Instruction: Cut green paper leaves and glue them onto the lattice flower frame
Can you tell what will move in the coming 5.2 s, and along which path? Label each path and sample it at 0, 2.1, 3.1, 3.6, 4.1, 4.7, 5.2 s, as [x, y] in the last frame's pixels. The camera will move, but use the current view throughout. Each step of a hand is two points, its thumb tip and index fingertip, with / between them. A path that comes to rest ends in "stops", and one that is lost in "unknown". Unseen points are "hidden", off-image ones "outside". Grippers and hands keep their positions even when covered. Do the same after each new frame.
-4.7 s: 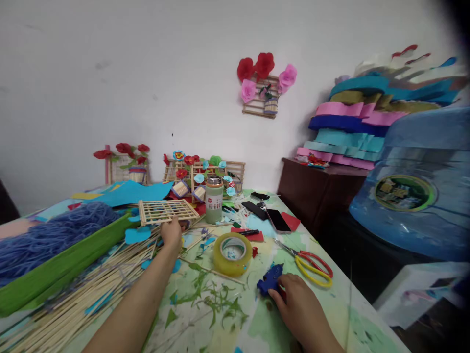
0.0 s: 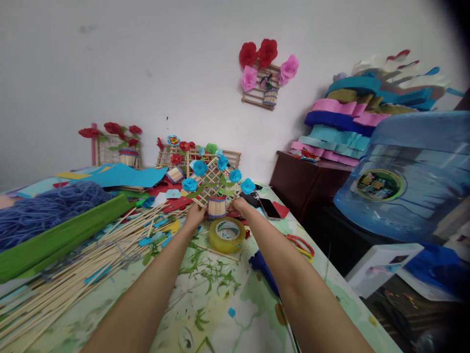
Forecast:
blue hot glue gun: [261, 265] [261, 265] [261, 265] [261, 265] [266, 269] [269, 265] [324, 271]

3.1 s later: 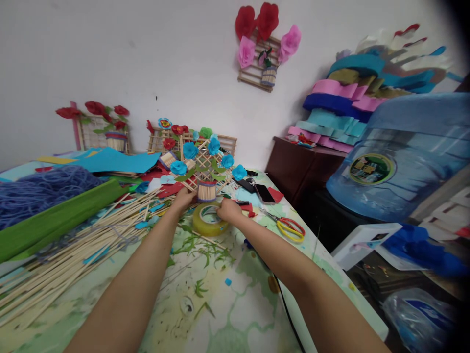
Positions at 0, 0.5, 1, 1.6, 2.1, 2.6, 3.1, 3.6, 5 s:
blue hot glue gun: [248, 243] [248, 243] [260, 246] [262, 242] [313, 247] [286, 254] [275, 261] stops
red and yellow scissors: [286, 227] [286, 227] [286, 227] [286, 227] [286, 227] [286, 227] [286, 227] [286, 227] [298, 228]
right hand: [215, 210]/[219, 208] [217, 211]/[223, 208] [262, 236]/[269, 239] [268, 250]/[271, 245] [314, 254]/[318, 254] [292, 266]/[293, 260] [272, 222]/[272, 219] [263, 189]/[260, 195] [300, 227]/[300, 225]

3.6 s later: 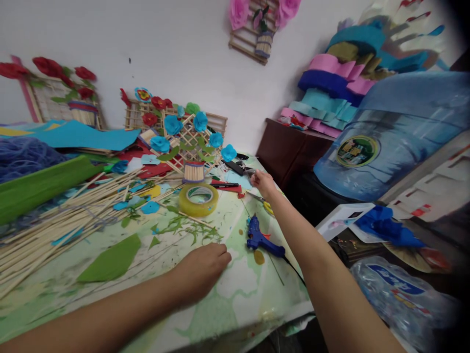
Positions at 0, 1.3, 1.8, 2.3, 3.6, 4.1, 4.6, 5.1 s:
red and yellow scissors: [265, 204] [282, 208] [213, 225] [230, 208] [209, 225] [214, 228] stops
right hand: [253, 170]/[249, 177] [286, 207]/[287, 205] [208, 234]/[215, 219] [222, 214]/[233, 204] [204, 222]/[209, 223] [227, 205]/[227, 212] [229, 206]/[229, 213] [221, 209]/[220, 217]

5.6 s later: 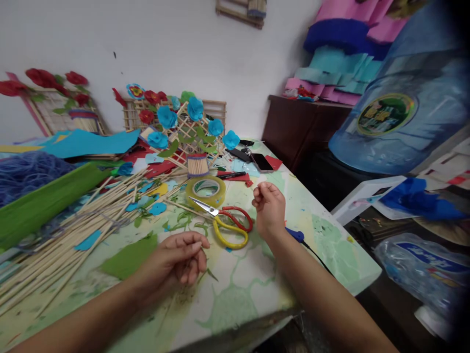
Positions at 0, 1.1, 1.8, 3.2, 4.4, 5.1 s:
thin wire stem: hidden hidden hidden hidden [237, 177] [270, 182]
left hand: [205, 246]/[207, 249] [195, 227]/[196, 226] [197, 226]/[197, 227] [182, 218]/[185, 230] [208, 215]/[209, 237] [189, 247]/[191, 267]
right hand: [260, 184]/[259, 191] [231, 190]/[230, 191] [237, 190]/[237, 191] [199, 238]/[199, 216] [228, 160]/[215, 170] [266, 170]/[259, 178]

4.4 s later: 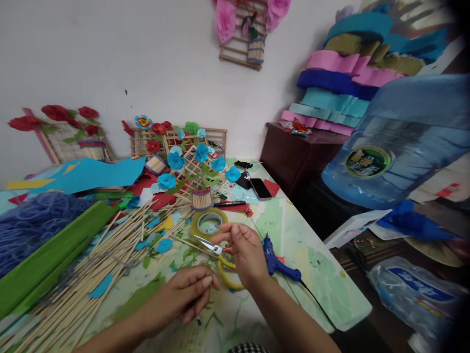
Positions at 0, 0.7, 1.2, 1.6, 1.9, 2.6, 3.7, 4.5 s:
thin wire stem: [242, 237] [270, 238] [246, 246] [289, 236] [274, 230] [252, 241] [239, 247] [244, 247]
left hand: [218, 278]/[218, 293] [200, 302]/[201, 317] [216, 289]/[220, 287] [214, 282]/[211, 295] [206, 270]/[207, 277] [205, 276]/[205, 282] [205, 283]/[203, 290] [201, 275]/[206, 276]
right hand: [235, 222]/[223, 227] [266, 227]/[260, 231] [244, 237]/[238, 240] [290, 227]/[286, 228] [258, 233]/[252, 236] [240, 239]/[237, 246] [233, 243]/[229, 249] [247, 237]/[244, 242]

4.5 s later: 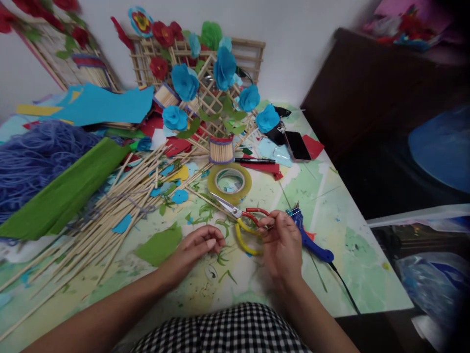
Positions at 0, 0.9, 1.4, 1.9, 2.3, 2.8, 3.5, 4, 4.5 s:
thin wire stem: [273, 222] [292, 227] [234, 216] [216, 231] [200, 245] [212, 233] stops
left hand: [216, 240]/[222, 240] [226, 290]/[219, 301] [214, 255]/[218, 262] [209, 239]/[208, 249] [206, 233]/[201, 236] [211, 236]/[211, 233] stops
right hand: [280, 212]/[273, 216] [302, 212]/[299, 212] [245, 197]/[242, 203] [299, 186]/[295, 185] [215, 233]/[220, 244] [214, 228]/[215, 236] stops

